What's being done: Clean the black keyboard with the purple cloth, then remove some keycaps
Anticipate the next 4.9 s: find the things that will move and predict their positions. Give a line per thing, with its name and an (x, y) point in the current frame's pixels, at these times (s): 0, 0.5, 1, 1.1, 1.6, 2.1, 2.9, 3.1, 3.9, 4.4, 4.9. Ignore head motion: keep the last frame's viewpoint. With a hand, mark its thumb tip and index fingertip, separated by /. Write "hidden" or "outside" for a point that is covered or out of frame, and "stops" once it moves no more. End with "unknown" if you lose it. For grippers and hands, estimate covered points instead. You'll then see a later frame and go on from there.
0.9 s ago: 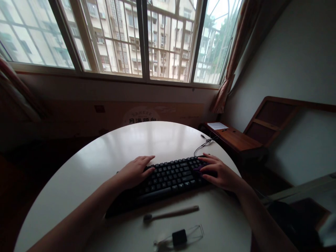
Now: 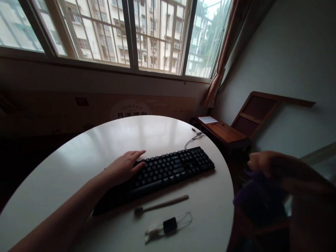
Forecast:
purple cloth: (258, 196) (220, 179) (217, 179) (216, 178) (212, 174) stops
left hand: (145, 164)/(145, 153) (145, 164)/(146, 155) (144, 164)/(146, 157) (145, 164)/(146, 157) (144, 164)/(146, 159) (144, 164)/(146, 160) stops
right hand: (273, 174)/(266, 173) (202, 162)/(200, 160) (208, 171)/(205, 168) (204, 166)/(202, 166) (199, 162)/(199, 146) (199, 161)/(199, 146) (199, 162)/(199, 146) (198, 163)/(197, 145) (198, 160)/(196, 146) (197, 165)/(193, 146) (198, 164)/(193, 145)

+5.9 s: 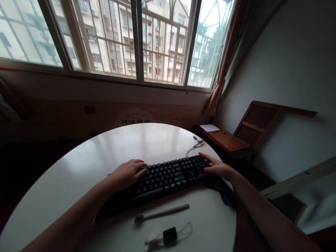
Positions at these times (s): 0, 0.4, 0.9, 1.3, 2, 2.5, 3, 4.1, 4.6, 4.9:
right hand: (205, 171)/(200, 153) (207, 171)/(200, 153) (208, 170)/(201, 154) (208, 170)/(201, 154) (209, 166)/(206, 155) (213, 168)/(214, 160) (214, 175)/(209, 168) (213, 174)/(207, 165) (212, 173)/(206, 163) (215, 173)/(213, 162)

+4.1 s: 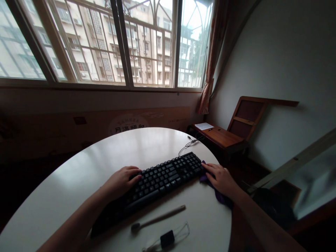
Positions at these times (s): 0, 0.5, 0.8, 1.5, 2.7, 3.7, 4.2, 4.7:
left hand: (141, 176)/(143, 174) (141, 176)/(142, 173) (141, 175)/(142, 173) (141, 175)/(143, 173) (141, 182)/(142, 180) (120, 170)/(125, 174) (119, 170)/(125, 175) (123, 174)/(123, 180)

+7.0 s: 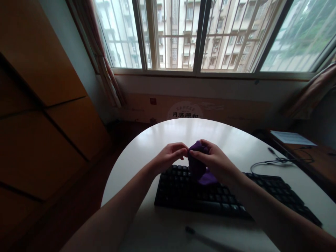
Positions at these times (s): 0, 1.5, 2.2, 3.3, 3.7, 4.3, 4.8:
purple cloth: (200, 165) (192, 156) (170, 193) (162, 198) (162, 197) (179, 188) (178, 197)
left hand: (188, 149)/(189, 155) (180, 138)/(176, 142) (183, 158)/(183, 160) (185, 161)/(184, 163) stops
right hand: (189, 153)/(193, 152) (197, 141)/(199, 154) (174, 209)/(170, 205) (165, 216)/(161, 212) (166, 212)/(162, 207) (186, 187)/(187, 198) (190, 193)/(190, 195)

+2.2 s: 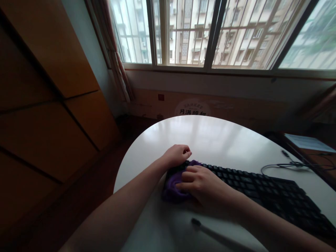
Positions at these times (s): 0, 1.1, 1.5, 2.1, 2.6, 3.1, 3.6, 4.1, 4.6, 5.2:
purple cloth: (177, 184) (170, 188) (169, 187) (188, 179) (187, 188) (208, 162) (213, 167) (196, 170) (176, 193) (174, 193)
right hand: (181, 199)/(178, 195) (173, 205)/(169, 201) (173, 201)/(169, 196) (195, 179)/(196, 189) (198, 185)/(198, 187) (206, 146)/(201, 145) (210, 153)/(224, 161) (192, 164)/(193, 165) (190, 207)/(187, 211) (186, 210)/(182, 213)

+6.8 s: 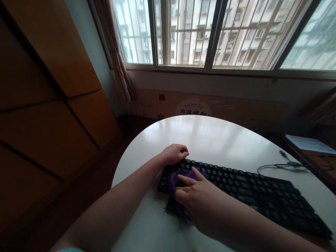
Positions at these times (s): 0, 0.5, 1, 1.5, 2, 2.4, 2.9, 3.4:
purple cloth: (177, 194) (178, 193) (182, 198) (185, 202) (180, 199) (177, 199) (170, 192) (211, 189)
left hand: (188, 154)/(188, 156) (188, 154)/(188, 156) (188, 155)/(189, 156) (189, 155)/(189, 156) (189, 155)/(189, 156) (189, 155)/(189, 156) (189, 155)/(189, 157) (194, 159)/(193, 159)
right hand: (186, 208)/(183, 210) (190, 202)/(189, 207) unknown

